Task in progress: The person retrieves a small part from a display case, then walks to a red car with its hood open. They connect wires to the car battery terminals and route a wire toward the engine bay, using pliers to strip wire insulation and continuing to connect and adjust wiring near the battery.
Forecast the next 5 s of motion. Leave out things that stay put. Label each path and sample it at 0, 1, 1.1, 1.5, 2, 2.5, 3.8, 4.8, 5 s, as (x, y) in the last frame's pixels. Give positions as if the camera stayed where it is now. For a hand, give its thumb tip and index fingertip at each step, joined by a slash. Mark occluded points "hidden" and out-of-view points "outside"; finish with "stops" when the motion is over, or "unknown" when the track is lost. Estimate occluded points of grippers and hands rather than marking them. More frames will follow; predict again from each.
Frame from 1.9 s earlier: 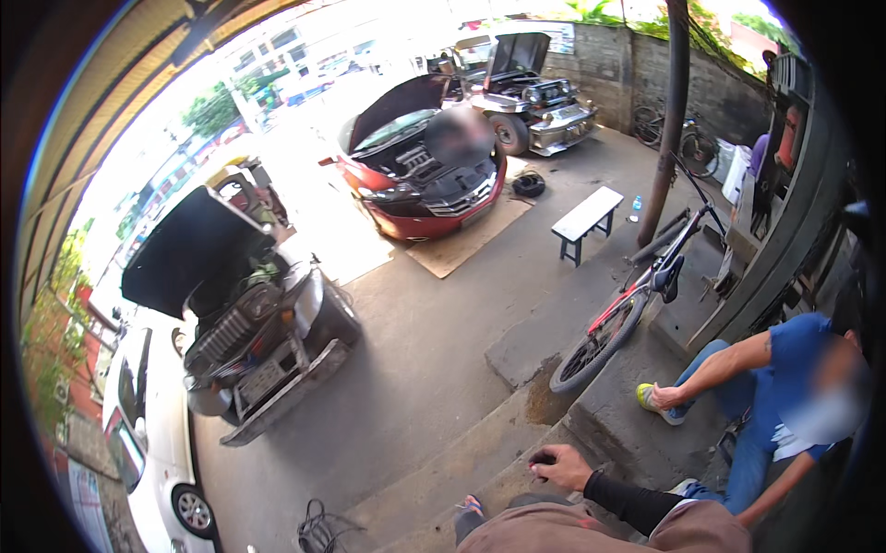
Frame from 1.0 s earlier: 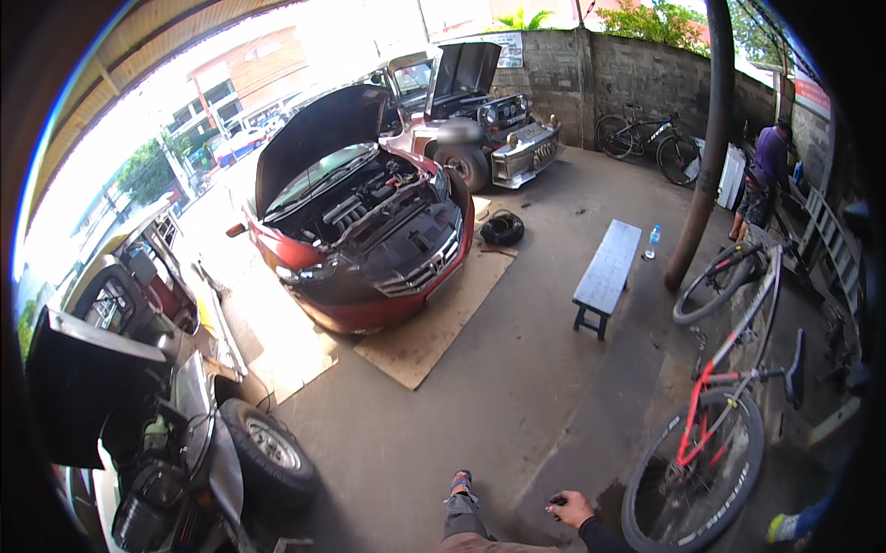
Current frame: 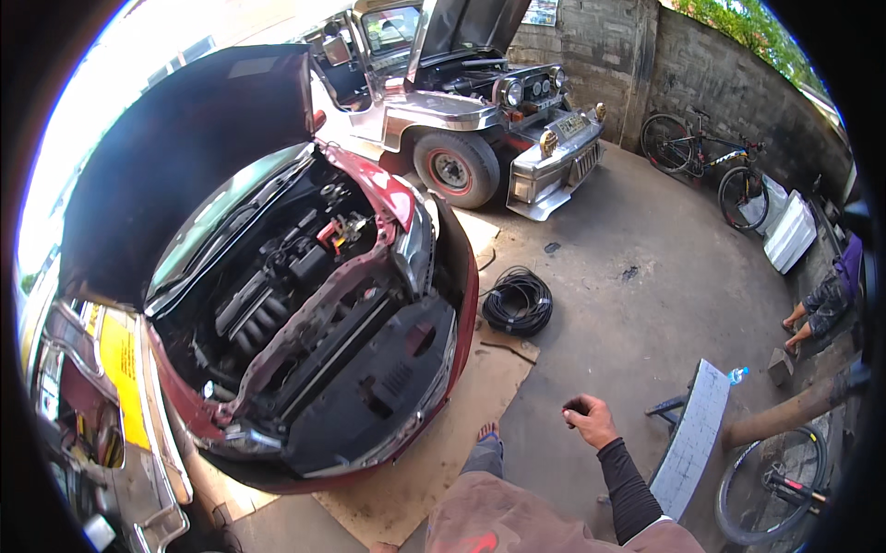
small red blade fuse: hidden hidden hidden (350, 237) hidden hidden (339, 260) (336, 259) hidden
left hand: (399, 544)/(401, 547) (331, 257)/(323, 262) (332, 261)/(322, 264) (336, 265)/(333, 267) stops
right hand: (566, 415)/(567, 414) (452, 224)/(450, 225) (426, 231)/(424, 233) (353, 235)/(348, 235) (331, 250)/(326, 251) (334, 253)/(330, 254) (341, 255)/(337, 257) stops

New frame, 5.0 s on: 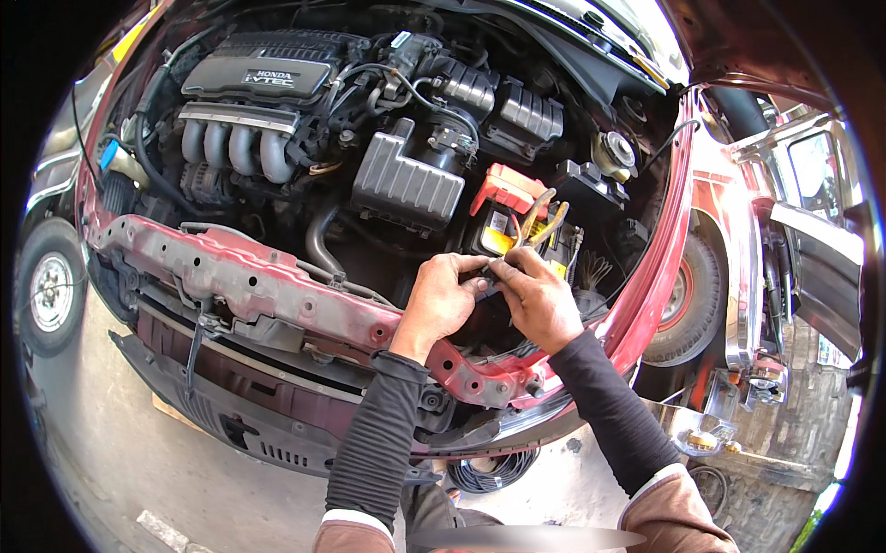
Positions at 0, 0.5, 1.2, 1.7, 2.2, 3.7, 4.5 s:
black fuse holder with red lead: (489, 281) (494, 275) (503, 269) (445, 298) stops
wire in black corrugated sleeve: (674, 133) (674, 133) (674, 133) (674, 133) (674, 133) (757, 244) (664, 278)
left hand: (485, 284)/(487, 263) (499, 295)/(487, 262) (506, 283)/(499, 258) (512, 270)/(513, 233) (698, 402)/(694, 388) (809, 207)/(807, 194) (779, 315)/(770, 324)
right hand: (503, 287)/(493, 265) (506, 286)/(499, 256) (577, 297)/(576, 254) (613, 488)/(614, 483) (643, 511)/(640, 506) (803, 199)/(800, 197) (764, 288)/(753, 293)

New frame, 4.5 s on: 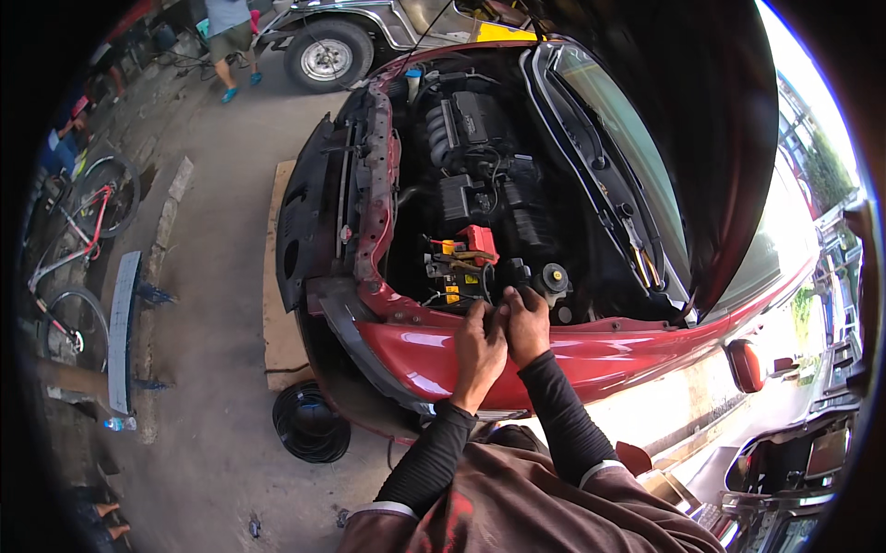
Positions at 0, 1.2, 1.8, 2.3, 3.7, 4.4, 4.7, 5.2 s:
wire in black corrugated sleeve: (486, 283) (496, 289) (485, 270) (491, 283) (504, 279) (512, 280) (520, 281) (498, 286)
yellow-handled flat steel wire stripper: (638, 257) (638, 257) (638, 257) (637, 237) (554, 286) (532, 313) (541, 315) (630, 227)
left hand: (505, 308)/(498, 322) (521, 312)/(519, 309) (506, 295)/(502, 288) (505, 300)/(501, 301) (531, 299)/(530, 300) (545, 309)/(540, 313) (561, 310)/(541, 317) (521, 309)/(517, 312)
right hand: (513, 287)/(509, 298) (550, 287)/(550, 296) (583, 290)/(579, 282) (635, 253)/(646, 249) (580, 314)/(585, 301) (560, 337)/(567, 322) (565, 332)/(574, 332) (635, 239)/(645, 237)

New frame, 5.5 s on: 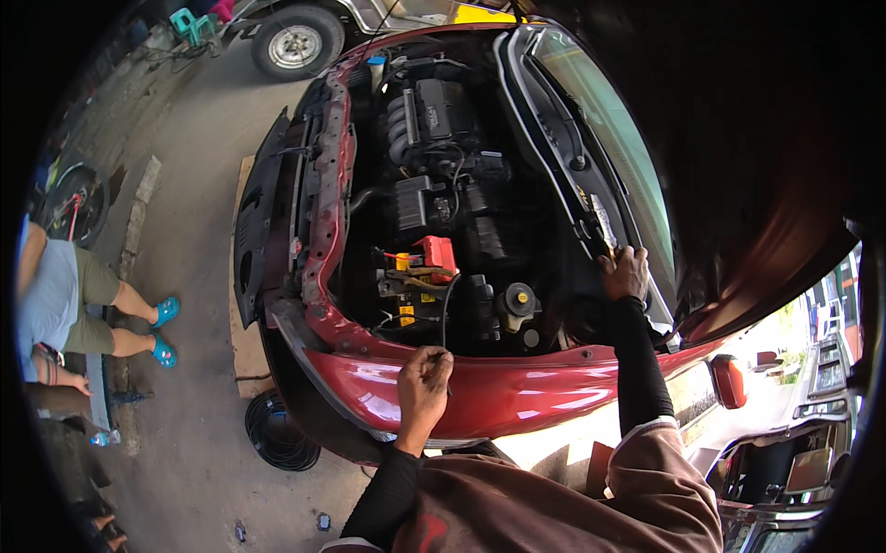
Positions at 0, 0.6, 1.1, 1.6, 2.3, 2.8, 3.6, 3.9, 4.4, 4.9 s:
wire in black corrugated sleeve: (444, 314) (399, 280) (381, 255) (380, 258) (385, 258) (388, 258) hidden hidden hidden hidden
yellow-handled flat steel wire stripper: (605, 232) (590, 223) (590, 223) hidden hidden hidden hidden hidden hidden hidden
left hand: (450, 354)/(447, 353) (392, 312)/(385, 301) (364, 326)/(357, 314) (358, 332)/(351, 320) (359, 333)/(352, 321) (362, 334)/(354, 322) (359, 339)/(349, 326) (357, 338)/(348, 325) (358, 339)/(348, 326) (359, 345)/(346, 332)
right hand: (605, 258)/(621, 255) (420, 292)/(423, 280) (401, 253)/(401, 250) (408, 260)/(401, 254) (413, 268)/(411, 260) (414, 269)/(413, 260) stops

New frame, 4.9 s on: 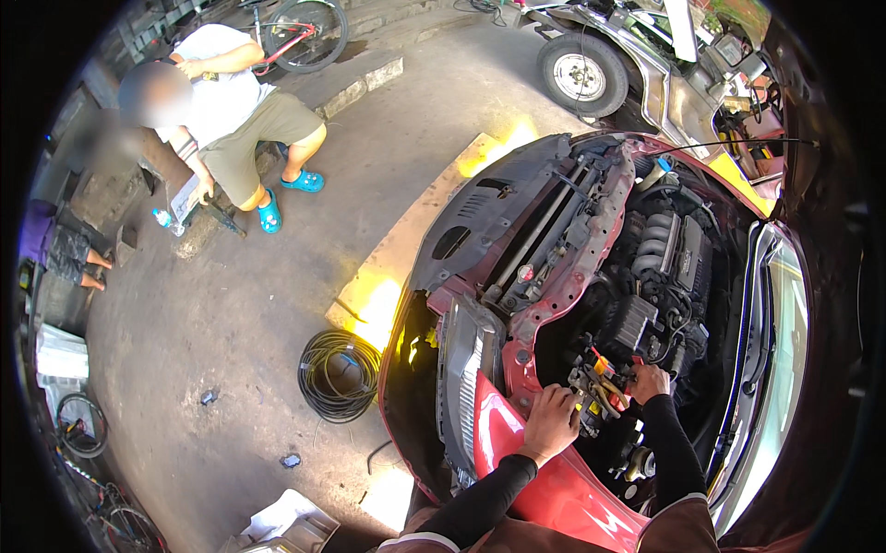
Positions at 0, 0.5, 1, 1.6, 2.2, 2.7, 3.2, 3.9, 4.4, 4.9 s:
left hand: (577, 412)/(578, 395) (574, 411)/(577, 400) (574, 410)/(577, 399) (574, 412)/(576, 400) (577, 411)/(578, 398) (575, 411)/(577, 398) (576, 412)/(577, 396) (578, 412)/(580, 395) (578, 408)/(583, 395) (609, 399)/(613, 390)
right hand: (631, 383)/(631, 374) (630, 384)/(632, 375) (630, 384)/(631, 376) (629, 386)/(631, 376) (629, 384)/(634, 374) (628, 385)/(632, 375) (628, 385)/(632, 375) (629, 383)/(634, 375) (631, 382)/(632, 372) (684, 387)/(686, 380)

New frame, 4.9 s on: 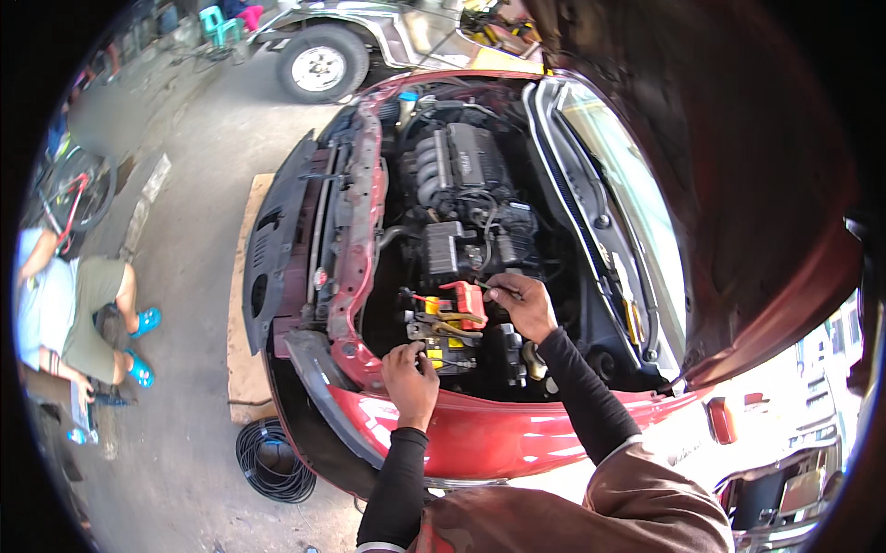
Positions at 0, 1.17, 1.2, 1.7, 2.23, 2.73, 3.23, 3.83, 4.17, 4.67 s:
wire in black corrugated sleeve: (482, 285) (577, 331) (581, 333) (609, 359) (622, 360) (625, 383) (627, 389) (608, 380) (547, 342) (557, 319)
left hand: (426, 356)/(423, 346) (608, 356)/(606, 356) (605, 358)/(604, 354) (610, 364)/(608, 361) (619, 367)/(611, 368) (620, 388)/(616, 383) (629, 393)/(623, 391) (593, 391)/(595, 379) (508, 350)/(511, 340) (541, 340)/(544, 331)
right hand: (493, 296)/(491, 288) (614, 357)/(612, 358) (614, 360)/(612, 359) (617, 363)/(619, 365) (624, 373)/(625, 367) (632, 384)/(632, 382) (638, 388)/(637, 385) (621, 375)/(617, 369) (615, 345)/(618, 335) (532, 394)/(513, 378)

